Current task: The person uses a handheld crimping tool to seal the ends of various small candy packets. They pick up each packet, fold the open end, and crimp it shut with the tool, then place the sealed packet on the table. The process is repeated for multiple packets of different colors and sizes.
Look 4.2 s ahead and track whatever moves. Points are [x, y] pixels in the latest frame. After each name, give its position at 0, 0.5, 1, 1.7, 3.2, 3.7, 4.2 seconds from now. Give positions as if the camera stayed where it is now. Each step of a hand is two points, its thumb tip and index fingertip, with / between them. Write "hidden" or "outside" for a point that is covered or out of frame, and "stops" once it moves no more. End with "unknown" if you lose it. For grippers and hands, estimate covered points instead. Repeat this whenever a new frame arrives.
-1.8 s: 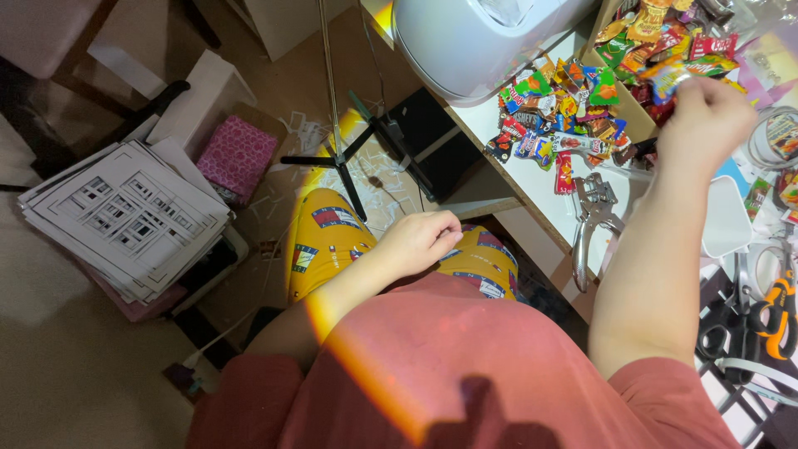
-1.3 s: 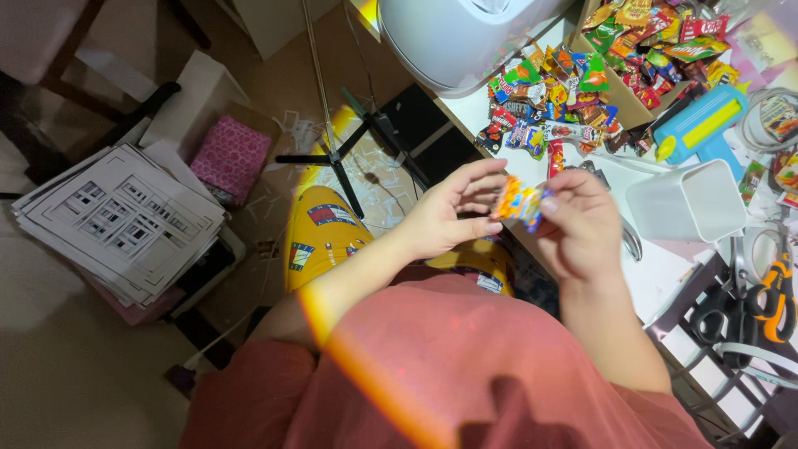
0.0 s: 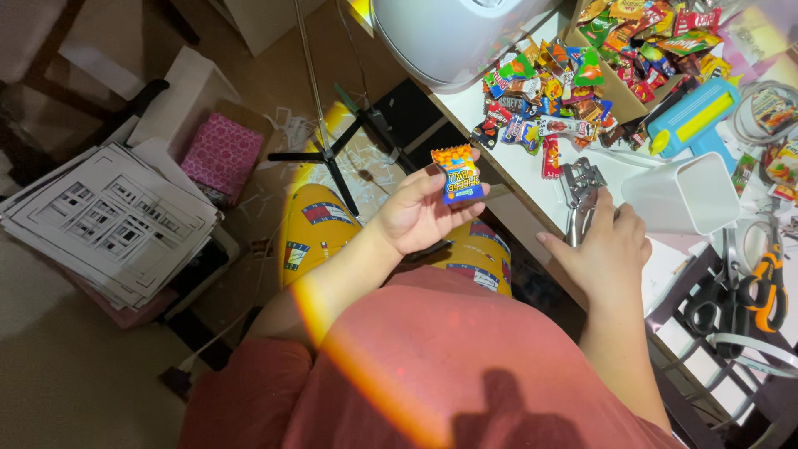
blue and orange mini snack packet: [459, 175] [460, 172] [452, 135] [441, 136] [462, 184] stops
metal crimping pliers: [582, 200] [592, 203] [522, 222] [483, 223] [497, 236] stops
left hand: [444, 178]/[468, 160] [445, 172]/[476, 154] [435, 139]/[457, 115] [426, 141]/[443, 98] [452, 172]/[475, 170] [453, 175]/[474, 176] [454, 167]/[474, 184]
right hand: [543, 237]/[606, 192] [569, 256]/[621, 195] [608, 293]/[487, 219] [560, 292]/[466, 227] [526, 249]/[472, 266] [539, 245]/[462, 256] [534, 242]/[470, 263]

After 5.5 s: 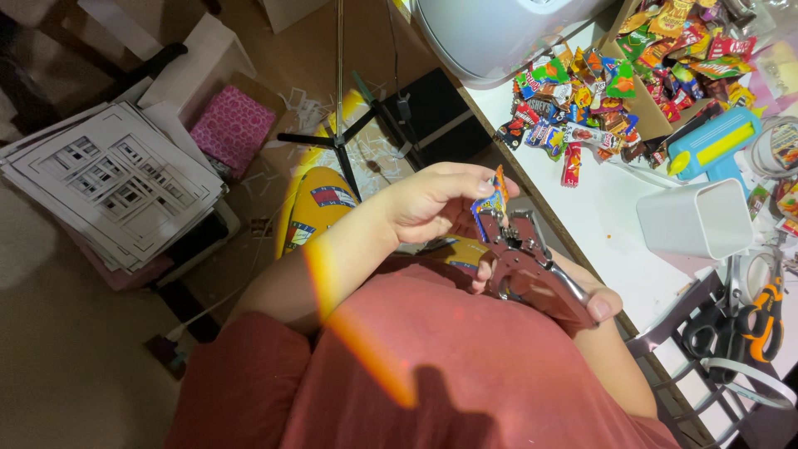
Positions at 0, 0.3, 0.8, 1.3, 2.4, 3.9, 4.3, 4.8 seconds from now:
blue and orange mini snack packet: [490, 205] [479, 165] [480, 166] [480, 177] [479, 175] [483, 194] [486, 198] [482, 210]
metal crimping pliers: [524, 259] [550, 252] [610, 202] [611, 191] stops
left hand: [491, 189]/[514, 192] [467, 164]/[499, 143] [478, 187]/[483, 131] [480, 200]/[483, 147] [478, 196]/[478, 138] [485, 216]/[484, 164] [489, 217]/[492, 168] [481, 226]/[499, 186]
right hand: [587, 312]/[491, 249] [615, 323]/[533, 234] [580, 238]/[627, 200] [623, 215]/[644, 191] [684, 226]/[703, 217] [516, 182]/[515, 180] [516, 183]/[514, 181] [508, 204]/[513, 201]

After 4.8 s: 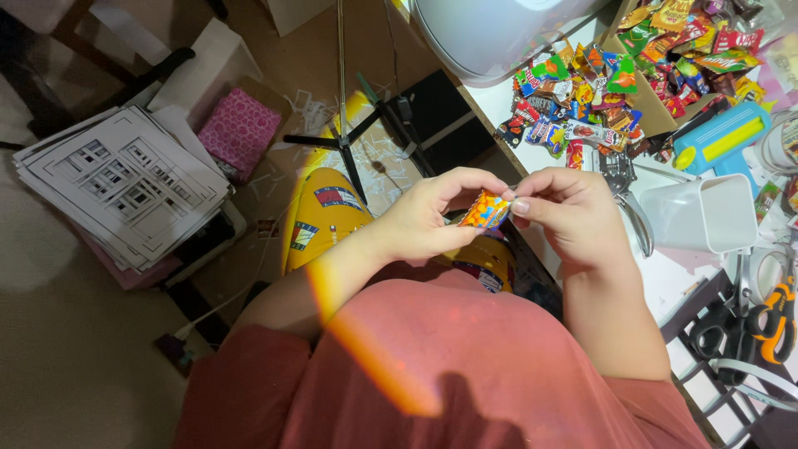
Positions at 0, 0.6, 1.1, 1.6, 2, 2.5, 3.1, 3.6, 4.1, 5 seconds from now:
blue and orange mini snack packet: [486, 211] [482, 208] [485, 177] [473, 176] [477, 185] [473, 186] [454, 161] [443, 150] [422, 112] [428, 119]
metal crimping pliers: [620, 190] [620, 190] [620, 190] [620, 190] [620, 190] [620, 190] [617, 190] [651, 206] [469, 206] [457, 193]
left hand: [486, 227]/[503, 186] [483, 225]/[498, 183] [485, 198]/[483, 157] [485, 196]/[479, 150] [487, 212]/[485, 158] [479, 213]/[479, 167] [461, 178]/[460, 143] [453, 163]/[461, 133] [428, 121]/[439, 93] [436, 130]/[447, 102]
right hand: [513, 204]/[518, 201] [509, 200]/[516, 202] [501, 197]/[509, 197] [509, 196]/[501, 187] [498, 203]/[491, 200] [502, 211]/[488, 216] [566, 227]/[631, 183] [670, 279]/[648, 202] [556, 263]/[437, 205] [545, 241]/[430, 203]

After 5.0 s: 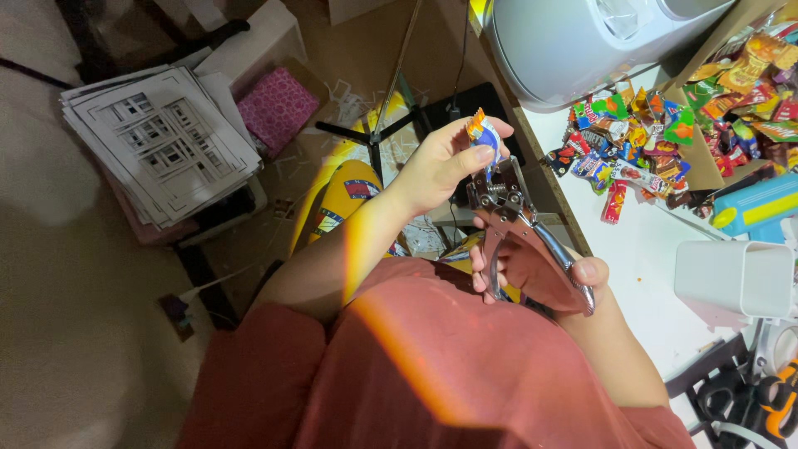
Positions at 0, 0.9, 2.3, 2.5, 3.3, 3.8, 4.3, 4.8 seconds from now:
blue and orange mini snack packet: [485, 138] [491, 125] [507, 145] [498, 147] [493, 153] [482, 147] [515, 154] [537, 173]
metal crimping pliers: [514, 218] [498, 216] [492, 210] [489, 213] [493, 222] [515, 231] [629, 242] [640, 250]
left hand: [493, 152]/[506, 126] [519, 225]/[526, 215] [515, 237]/[518, 188] [508, 239]/[519, 185] [488, 173]/[498, 136] [476, 159]/[487, 122] [515, 167]/[515, 141] [522, 168]/[538, 162]
right hand: [589, 281]/[474, 220] [514, 272]/[484, 216] [468, 251]/[459, 224] [465, 255]/[457, 234] [481, 276]/[460, 247] [534, 294]/[466, 238] [584, 296]/[631, 245] [596, 294]/[639, 245]

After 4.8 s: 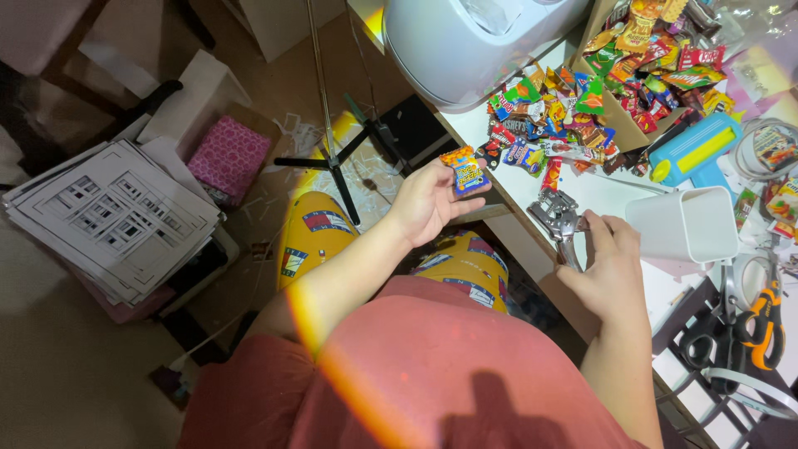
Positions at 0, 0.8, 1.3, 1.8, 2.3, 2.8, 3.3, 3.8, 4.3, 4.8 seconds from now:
blue and orange mini snack packet: [465, 172] [510, 190] [563, 126] [596, 128] stops
metal crimping pliers: [564, 229] [582, 227] [582, 227] [582, 227] [582, 227] [582, 227] [582, 227] [569, 227] [569, 229] [564, 257]
gold and orange mini snack packet: [638, 25] [638, 25] [638, 25] [638, 25] [644, 24] [576, 114] [492, 224] [474, 205] [469, 197] [464, 186]
left hand: [454, 169]/[470, 159] [506, 202]/[504, 163] [477, 212]/[478, 168] [454, 226]/[460, 199] [446, 232]/[452, 212] [455, 227]/[462, 207] [494, 231]/[510, 189] [468, 207]/[484, 174] [470, 208]/[476, 171] [479, 202]/[469, 166]
right hand: [559, 271]/[588, 214] [506, 219]/[529, 182] [562, 157]/[585, 137] [610, 106]/[616, 90] [622, 63]/[622, 43] [667, 98]/[657, 110] [504, 259]/[490, 255] [558, 265]/[595, 215] [563, 274]/[590, 212] [585, 317]/[538, 234]

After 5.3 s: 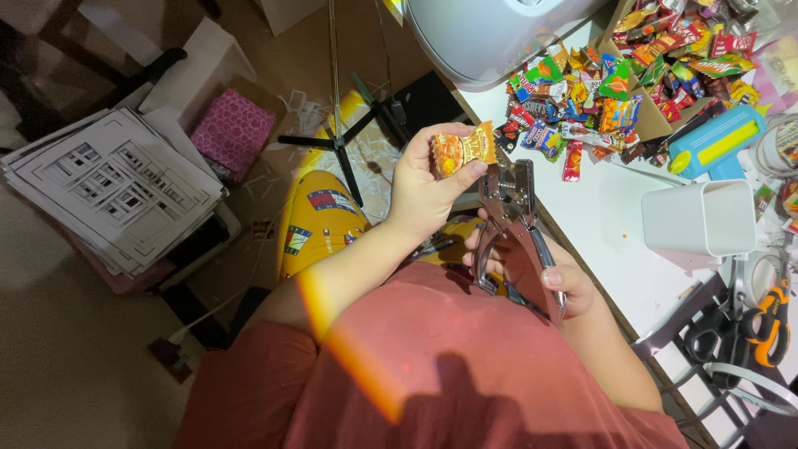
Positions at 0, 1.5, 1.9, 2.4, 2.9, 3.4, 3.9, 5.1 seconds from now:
metal crimping pliers: [512, 224] [543, 219] [582, 216] [645, 225] [667, 231] [661, 246] [645, 239] [600, 224]
gold and orange mini snack packet: [463, 150] [492, 171] [515, 169] [552, 175] [568, 180] [575, 191] [567, 184] [542, 146]
left hand: [482, 164]/[464, 132] [491, 184]/[490, 154] [514, 184]/[511, 155] [544, 192]/[540, 158] [556, 197]/[553, 166] [563, 206]/[563, 176] [558, 198]/[556, 162] [531, 166]/[522, 121]
right hand: [548, 288]/[480, 214] [594, 271]/[497, 214] [620, 266]/[524, 213] [663, 273]/[569, 222] [686, 284]/[578, 222] [663, 299]/[586, 237] [627, 287]/[581, 258] [557, 252]/[607, 227]

